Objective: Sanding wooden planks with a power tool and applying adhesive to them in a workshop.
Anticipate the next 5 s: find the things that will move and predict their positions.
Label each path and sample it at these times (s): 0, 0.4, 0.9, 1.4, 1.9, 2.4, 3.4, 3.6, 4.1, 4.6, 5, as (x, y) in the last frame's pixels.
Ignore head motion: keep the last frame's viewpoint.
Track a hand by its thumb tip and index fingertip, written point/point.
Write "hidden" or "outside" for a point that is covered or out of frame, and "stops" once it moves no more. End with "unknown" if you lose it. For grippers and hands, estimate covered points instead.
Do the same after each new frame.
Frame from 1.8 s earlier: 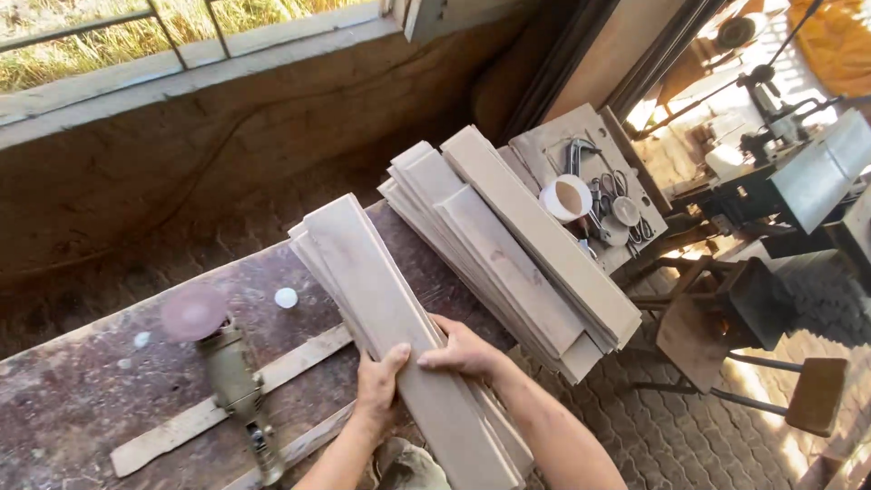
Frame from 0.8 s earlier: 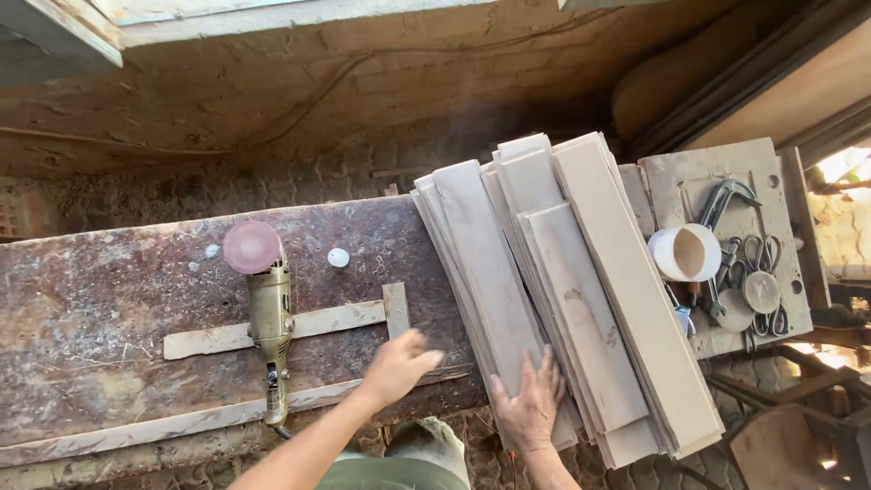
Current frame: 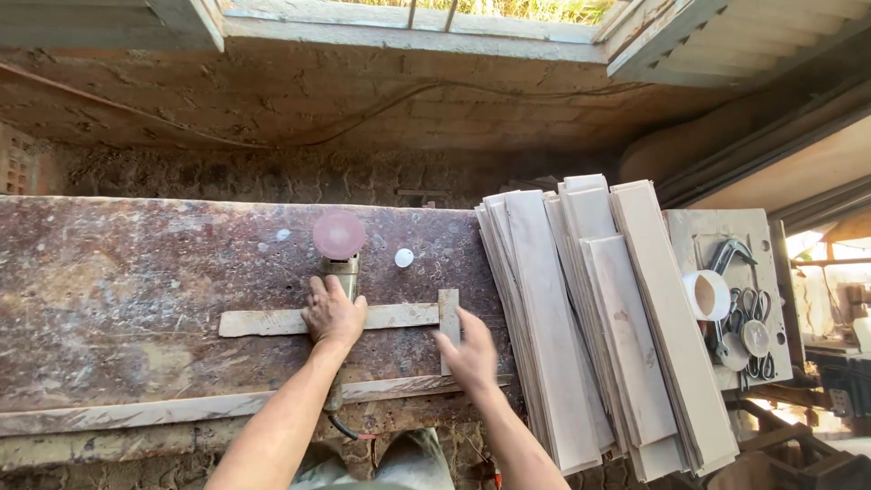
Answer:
electric disc sander: (338, 293) (335, 297) (331, 303) (331, 300) (333, 298) (299, 319) outside outside stops
small white glue bottle: (404, 257) (417, 274) (520, 404) (499, 341) (499, 341) (499, 341) (499, 341) (499, 341) (499, 341) (471, 339) (418, 412)
pale wooden plank: (551, 327) (551, 327) (551, 327) (551, 327) (551, 327) (510, 349) (306, 348) (299, 344) (282, 362) (296, 362) (296, 362)
left hand: (362, 297)/(335, 285) (358, 301)/(331, 290) (355, 295)/(325, 288) (355, 297)/(326, 289) (357, 297)/(324, 289) (318, 324)/(297, 305) outside (92, 407)/(76, 416) (176, 400)/(160, 421) (401, 410)/(388, 401) (415, 423)/(414, 404)
right hand: (438, 333)/(459, 302) (408, 281)/(419, 263) (509, 409)/(520, 388) (490, 365)/(513, 344) (536, 433)/(583, 398) (523, 484)/(562, 436) (371, 373)/(367, 332) (362, 373)/(357, 331) (455, 380)/(473, 369) (465, 346)/(473, 337) (409, 413)/(421, 408)

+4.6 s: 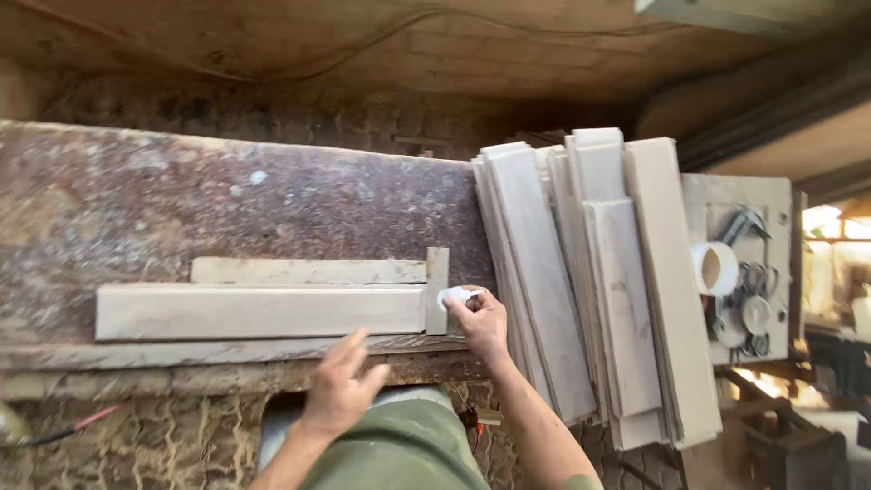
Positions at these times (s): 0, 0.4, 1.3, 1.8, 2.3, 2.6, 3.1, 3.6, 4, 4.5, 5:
small white glue bottle: (456, 297) (384, 375) outside outside outside outside (129, 424) (113, 372) (122, 368) (123, 369) (105, 371)
left hand: (375, 366)/(362, 356) (378, 388)/(377, 368) outside outside outside outside (148, 421)/(135, 404) (130, 374)/(118, 381) (135, 367)/(127, 377) (137, 370)/(127, 382) (121, 374)/(111, 376)
right hand: (449, 303)/(459, 295) (378, 374)/(391, 369) outside/(187, 487) outside (386, 318)/(389, 304) (166, 485)/(154, 436) (174, 437)/(172, 427) (337, 326)/(364, 281) (337, 326)/(363, 280) (339, 324)/(365, 279) (344, 325)/(365, 284)

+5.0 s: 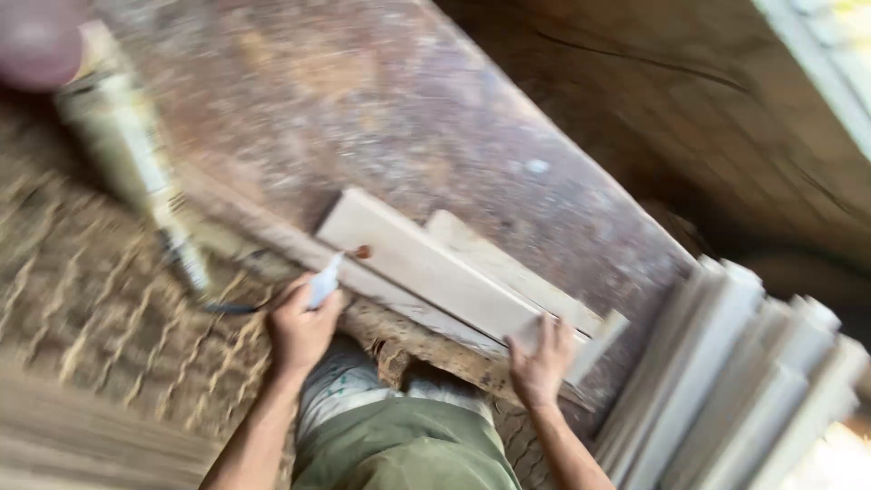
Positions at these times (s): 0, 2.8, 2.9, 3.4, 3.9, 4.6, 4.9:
small white glue bottle: (324, 283) (506, 404) (516, 417) (449, 399) (355, 186) (366, 208) (350, 219)
blue-grey sandpaper piece: hidden outside outside (514, 426) (362, 250) (376, 265) (414, 294)
left hand: (333, 292)/(324, 290) (577, 459)/(580, 439) (595, 479)/(592, 449) (509, 461)/(509, 464) (361, 210)/(343, 205) (365, 220)/(350, 210) (355, 227)/(352, 218)
right hand: (506, 339)/(544, 315) outside outside (519, 442)/(519, 420) (351, 277)/(335, 247) (369, 289)/(354, 261) (413, 311)/(400, 291)

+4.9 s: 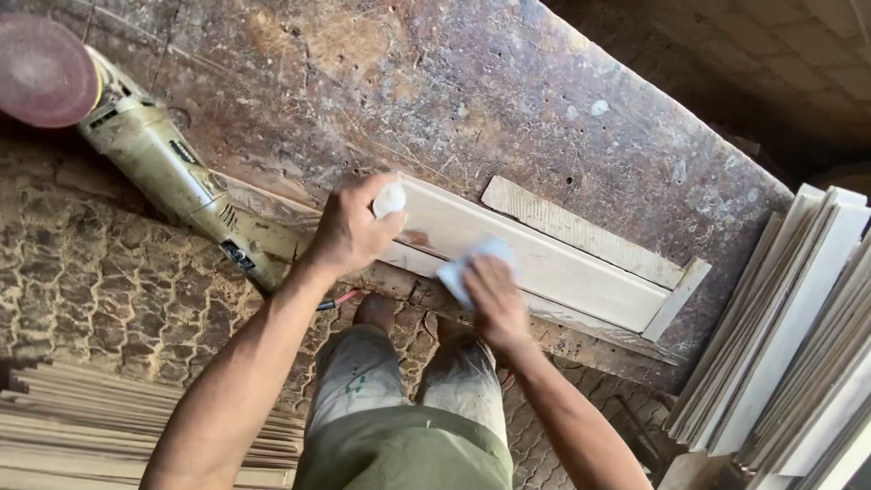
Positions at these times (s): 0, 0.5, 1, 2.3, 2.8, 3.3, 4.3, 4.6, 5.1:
electric disc sander: (157, 161) (157, 161) (157, 161) (157, 161) (157, 161) (157, 161) (451, 416) (511, 396) (469, 394)
small white glue bottle: (389, 199) (396, 279) (379, 264) (708, 248) (724, 236) (727, 246) stops
blue-grey sandpaper piece: (474, 269) (597, 300) (487, 268) (699, 220) (740, 244) stops
left hand: (404, 211)/(399, 201) (409, 288)/(391, 291) (391, 281)/(381, 267) (705, 259)/(706, 234) (710, 251)/(719, 225) (400, 309)/(371, 310) unknown
right hand: (477, 290)/(460, 270) (573, 317)/(586, 286) (482, 291)/(478, 264) (722, 220)/(722, 204) (673, 329)/(705, 306) (536, 389)/(531, 365) outside/(441, 409) outside/(556, 446) (557, 487)/(573, 441)

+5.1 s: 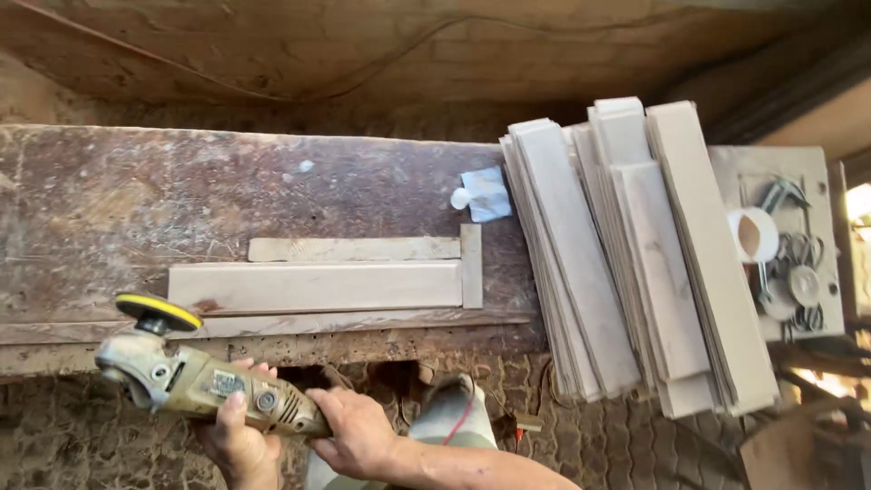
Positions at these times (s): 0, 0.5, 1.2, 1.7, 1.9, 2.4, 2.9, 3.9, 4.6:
electric disc sander: (211, 385) (220, 414) (168, 356) (356, 338) (432, 321) (165, 348) (407, 325) (405, 338) (172, 376)
left hand: (239, 396)/(243, 363) (225, 415)/(217, 400) (189, 369)/(165, 358) (366, 357)/(340, 328) (431, 346)/(412, 317) (201, 360)/(163, 352) (409, 354)/(394, 326) (410, 362)/(398, 331) (193, 384)/(169, 377)
right hand: (317, 443)/(313, 390) (311, 466)/(305, 421) (344, 375)/(356, 346) (449, 342)/(454, 323) (484, 315)/(489, 302) (452, 299)/(466, 277) (490, 283)/(497, 269) (477, 267)/(482, 254) (415, 371)/(417, 362)

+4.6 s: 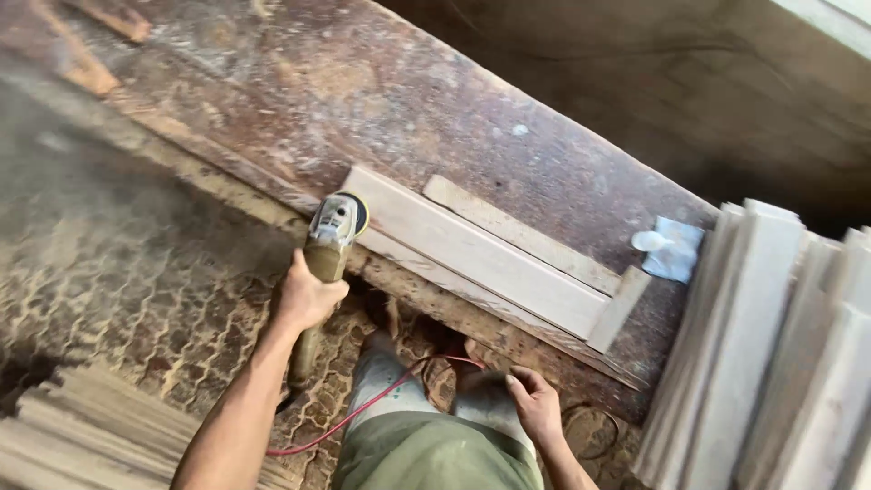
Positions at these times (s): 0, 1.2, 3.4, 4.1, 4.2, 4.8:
electric disc sander: (321, 268) (330, 271) hidden hidden hidden (287, 377)
pale wooden plank: (739, 354) (739, 354) (739, 354) (723, 399) (712, 381) (474, 257)
left hand: (338, 287)/(318, 267) (357, 294)/(318, 264) unknown
right hand: (513, 380)/(513, 370) (557, 308)/(580, 279) (629, 371)/(668, 375) (681, 409)/(737, 408) (649, 426)/(710, 406) (484, 293)/(493, 256)

